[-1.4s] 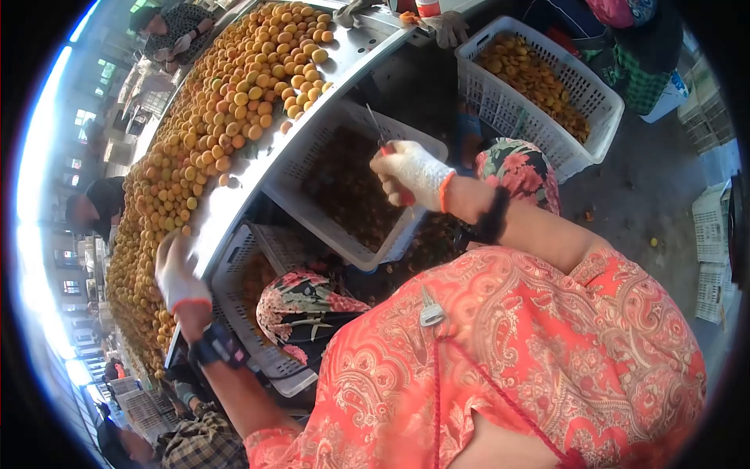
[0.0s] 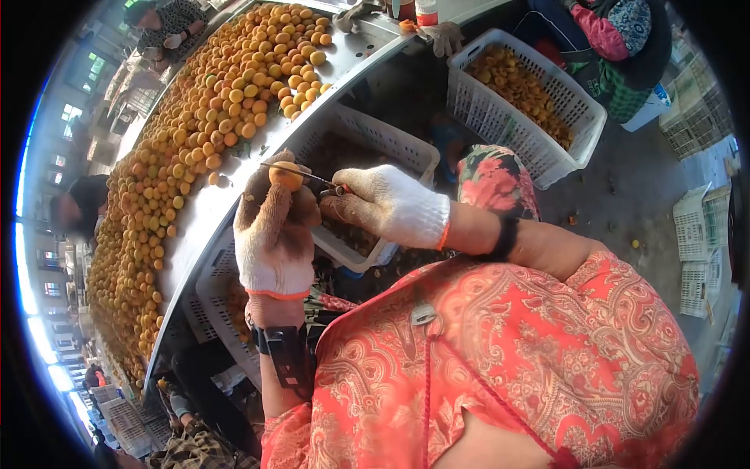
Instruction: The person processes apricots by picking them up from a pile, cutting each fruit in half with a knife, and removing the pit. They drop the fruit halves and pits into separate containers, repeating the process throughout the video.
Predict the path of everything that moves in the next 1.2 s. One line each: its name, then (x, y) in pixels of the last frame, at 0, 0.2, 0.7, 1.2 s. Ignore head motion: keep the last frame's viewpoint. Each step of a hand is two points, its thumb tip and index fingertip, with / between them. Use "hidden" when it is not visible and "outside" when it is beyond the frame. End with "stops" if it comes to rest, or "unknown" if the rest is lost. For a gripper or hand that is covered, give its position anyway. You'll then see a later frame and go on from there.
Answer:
orange apricot: (286, 176) (288, 180) (300, 175) (307, 171)
left hand: (279, 188)/(285, 157) (286, 187)/(286, 158) (284, 178)/(300, 153) (297, 175)/(308, 161)
right hand: (330, 209)/(342, 209) (331, 213)/(347, 213) (340, 208)/(337, 193) (341, 214)/(343, 195)

